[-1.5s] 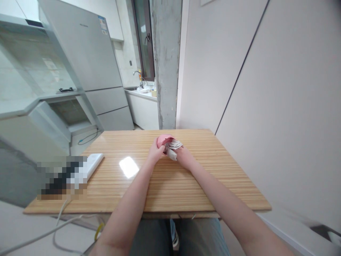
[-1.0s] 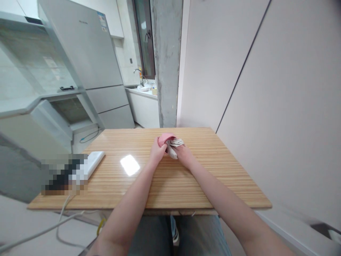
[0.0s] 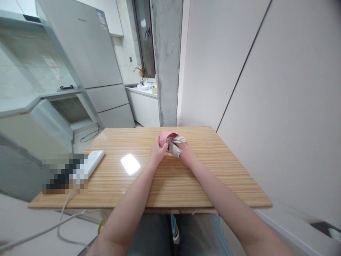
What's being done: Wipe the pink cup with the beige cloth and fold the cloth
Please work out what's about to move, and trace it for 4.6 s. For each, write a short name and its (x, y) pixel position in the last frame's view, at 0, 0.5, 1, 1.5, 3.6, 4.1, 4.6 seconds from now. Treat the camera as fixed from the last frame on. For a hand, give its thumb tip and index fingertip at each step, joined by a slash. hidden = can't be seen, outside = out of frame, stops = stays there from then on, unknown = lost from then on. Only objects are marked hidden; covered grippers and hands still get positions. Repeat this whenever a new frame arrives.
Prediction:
right hand: (173, 150)/(168, 143) (172, 151)/(168, 145) (172, 150)/(168, 144) (172, 150)/(168, 144) (173, 150)/(169, 146) (172, 153)/(167, 150) (176, 149)/(173, 141)

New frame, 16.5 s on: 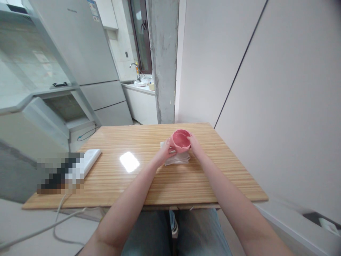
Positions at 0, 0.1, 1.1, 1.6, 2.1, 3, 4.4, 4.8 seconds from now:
pink cup: (181, 142) (195, 135) (210, 135) stops
beige cloth: (176, 156) (176, 152) (176, 145) (170, 148) (174, 147) (172, 148) (169, 146) (168, 147)
left hand: (174, 140)/(175, 139) (181, 153)/(180, 146) (172, 145)/(171, 148) (172, 141)/(171, 142) (154, 139)/(153, 143) (152, 146)/(148, 139) (149, 149)/(147, 143) (152, 148)/(146, 142)
right hand: (187, 135)/(185, 132) (203, 133)/(200, 130) (204, 136)/(220, 132) (170, 148)/(171, 139) unknown

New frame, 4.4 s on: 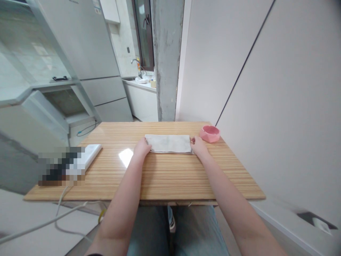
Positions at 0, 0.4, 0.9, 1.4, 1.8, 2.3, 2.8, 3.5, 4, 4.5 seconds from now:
left hand: (149, 146)/(147, 140) (151, 145)/(146, 139) (150, 145)/(145, 142) (147, 143)/(146, 143) (148, 142)/(145, 140) (147, 143)/(145, 141) (147, 143)/(146, 145) (149, 147)/(146, 138) (164, 142)/(168, 133) (178, 153)/(180, 149)
right hand: (192, 143)/(190, 141) (186, 145)/(188, 141) (186, 145)/(184, 138) (187, 145)/(185, 141) (187, 145)/(185, 142) (187, 145)/(185, 142) (189, 146)/(185, 143) (182, 145)/(185, 139) (178, 150)/(177, 141) (185, 143)/(181, 135)

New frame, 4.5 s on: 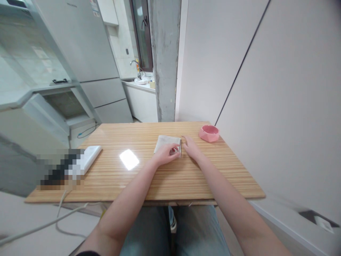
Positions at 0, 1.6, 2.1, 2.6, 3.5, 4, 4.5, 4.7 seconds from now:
pink cup: (209, 134) (209, 134) (209, 134) (193, 131) (118, 134) (116, 139) stops
beige cloth: (167, 144) (223, 158) (223, 158) (223, 158) (223, 158) (223, 158) (184, 155) (136, 158)
left hand: (178, 154)/(180, 149) (170, 148)/(174, 146) (172, 147)/(173, 149) (171, 145)/(172, 141) (127, 139)/(123, 139) (126, 141)/(122, 138) (163, 149)/(160, 144) (129, 154)/(126, 143)

